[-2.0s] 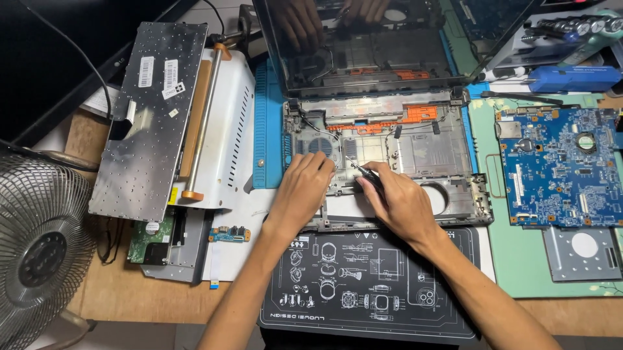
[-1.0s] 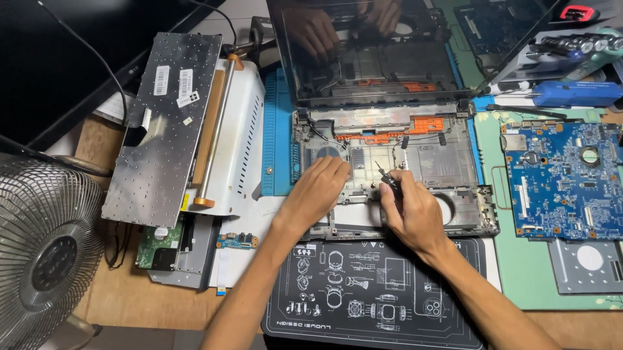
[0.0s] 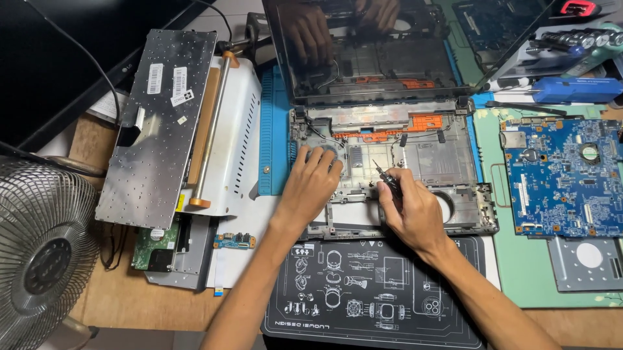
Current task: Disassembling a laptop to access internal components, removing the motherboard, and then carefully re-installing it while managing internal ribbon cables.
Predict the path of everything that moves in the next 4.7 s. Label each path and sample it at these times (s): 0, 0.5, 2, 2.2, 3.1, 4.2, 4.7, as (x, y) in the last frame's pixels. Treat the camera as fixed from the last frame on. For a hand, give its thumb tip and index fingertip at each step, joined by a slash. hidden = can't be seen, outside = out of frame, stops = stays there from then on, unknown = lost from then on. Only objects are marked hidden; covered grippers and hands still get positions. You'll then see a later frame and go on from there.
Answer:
black precision screwdriver: (387, 179) (387, 178) (383, 155) hidden hidden hidden hidden
thin white wire: (333, 139) (333, 139) (333, 139) (333, 139) (333, 153) (331, 143) (330, 143)
left hand: (329, 171)/(337, 167) (340, 168)/(339, 168) (333, 155)/(332, 156) (327, 152)/(327, 154) (323, 158)/(312, 146) (322, 160)/(314, 139) (323, 159)/(314, 139)
right hand: (381, 186)/(386, 180) (381, 187)/(387, 180) (382, 165)/(382, 159) (365, 155)/(366, 144) (339, 146)/(338, 137) (330, 140)/(336, 129) (329, 132)/(333, 126)

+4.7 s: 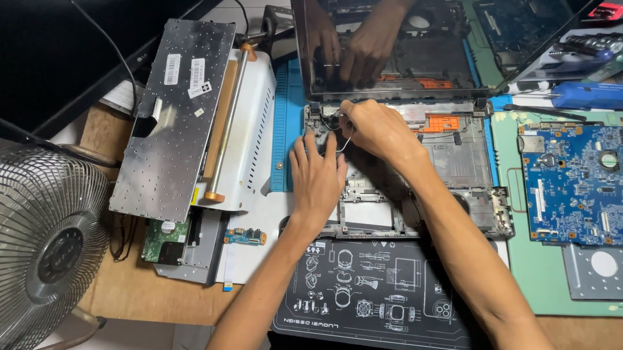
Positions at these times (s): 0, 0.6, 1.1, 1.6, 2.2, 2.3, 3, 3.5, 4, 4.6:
black precision screwdriver: hidden hidden hidden hidden hidden hidden (423, 207) (426, 192) (428, 183) (442, 181)
thin white wire: (348, 141) (352, 133) (353, 135) (355, 134) (375, 160) stops
thin black wire: (442, 137) (442, 137) (442, 137) (442, 137) (442, 137) (442, 137) (442, 137) (422, 164) stops
left hand: (339, 157)/(331, 136) (339, 157)/(331, 136) (339, 159)/(331, 139) (339, 159)/(331, 139) (340, 158)/(332, 138) (340, 158)/(333, 135) (358, 160)/(358, 125) (361, 162)/(363, 128) (361, 164)/(364, 129) (362, 165)/(366, 133)
right hand: (347, 129)/(350, 123) (347, 124)/(351, 112) (342, 129)/(349, 122) (342, 130)/(347, 123) (395, 138)/(395, 132) (420, 139)/(425, 139) (419, 225)/(425, 219) (423, 201)/(427, 195) (422, 189)/(424, 183) (416, 172)/(416, 172)

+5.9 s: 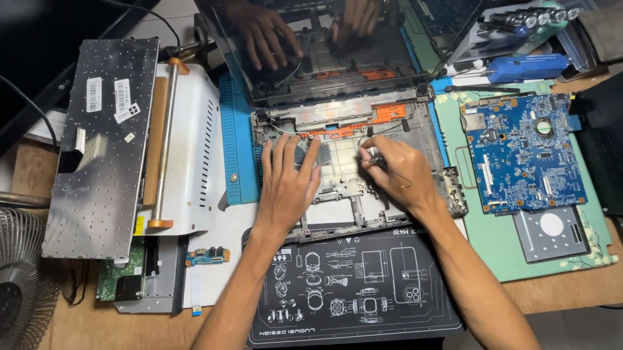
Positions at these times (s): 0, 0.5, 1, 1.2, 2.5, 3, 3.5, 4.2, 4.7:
black precision screwdriver: (375, 160) (375, 162) (375, 158) (373, 163) (451, 119) (447, 122) (431, 145) (436, 118) (420, 122)
thin black wire: (370, 139) (371, 139) (376, 131) (380, 126) hidden hidden hidden (349, 176) (356, 170)
left hand: (315, 167)/(317, 142) (355, 146)/(353, 145) (381, 133)/(377, 139) (389, 122)/(385, 126) (408, 113)/(404, 118) (403, 116)/(403, 117) (404, 118)/(406, 118) (400, 105)/(400, 104) (260, 43)/(269, 28)
right hand: (363, 159)/(366, 152) (364, 158)/(371, 155) (365, 163)/(372, 155) (366, 160)/(371, 155) (443, 109)/(441, 115) (440, 113)/(436, 108) (400, 127)/(412, 114) (423, 116)/(432, 104) (410, 122)/(419, 113)

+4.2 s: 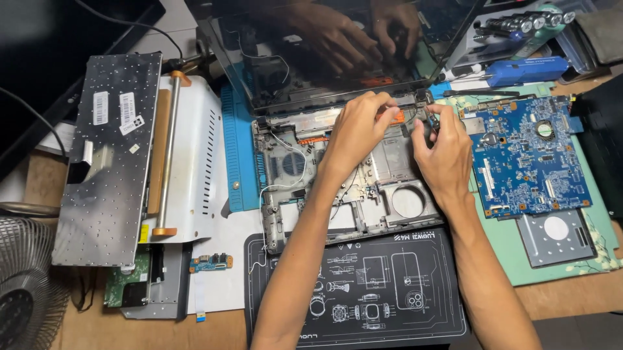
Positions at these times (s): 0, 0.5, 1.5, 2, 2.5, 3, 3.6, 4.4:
black precision screwdriver: (432, 123) (417, 127) (415, 127) (416, 128) (418, 131) (417, 132) (417, 134) (522, 146)
left hand: (396, 111)/(396, 111) (253, 56)/(262, 43) (214, 89)/(180, 14) (218, 90)/(184, 18) (225, 94)/(206, 27) (228, 99)/(212, 64) (232, 47)/(229, 13) (473, 121)/(486, 118)
right hand: (419, 122)/(428, 109) (407, 128)/(415, 119) (408, 128)/(411, 119) (409, 129)/(412, 120) (409, 127)/(414, 126) (408, 128)/(413, 131) (409, 128)/(416, 135) (516, 138)/(513, 139)

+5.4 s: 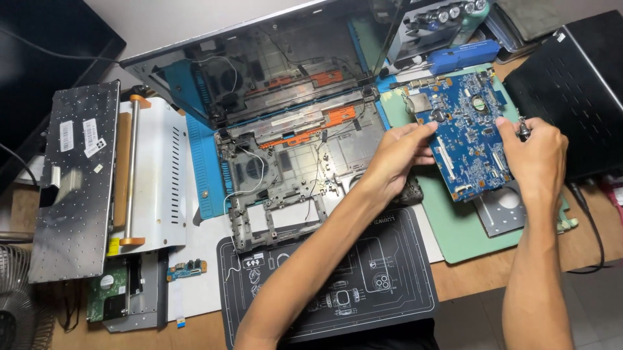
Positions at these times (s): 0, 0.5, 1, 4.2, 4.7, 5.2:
black precision screwdriver: (522, 128) (467, 152) (344, 161) (211, 180) stops
open laptop chassis with screen: (302, 142) (302, 142) (302, 142) hidden hidden (284, 142)
blue motherboard: (461, 133) (391, 170) (325, 208) (270, 217) stops
left hand: (435, 125)/(434, 126) (342, 148)/(343, 144) (283, 171)/(258, 138) (222, 196)/(242, 195) stops
right hand: (502, 119)/(516, 146) (434, 151)/(451, 169) (342, 175)/(329, 153) unknown

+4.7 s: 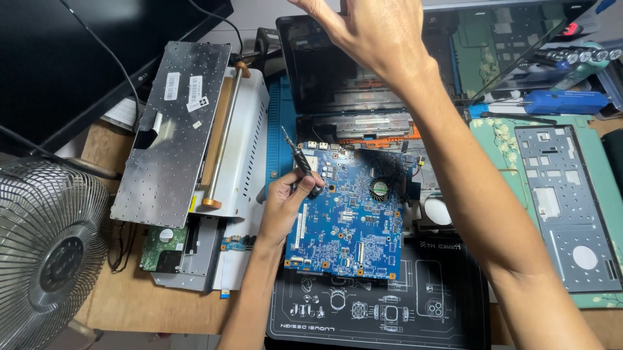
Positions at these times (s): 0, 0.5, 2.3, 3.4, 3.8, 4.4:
black precision screwdriver: (301, 160) (300, 162) (393, 151) (374, 141) (362, 141) (366, 150)
open laptop chassis with screen: hidden (381, 142) (551, 208) (581, 207) (595, 207) (595, 207)
blue motherboard: (349, 211) (347, 211) (427, 224) (410, 204) (399, 200) (404, 205)
left hand: (312, 179)/(323, 183) (310, 179)/(321, 182) (399, 171)/(404, 180) (383, 158)/(389, 166) (371, 158)/(379, 164) (382, 162)/(388, 163)

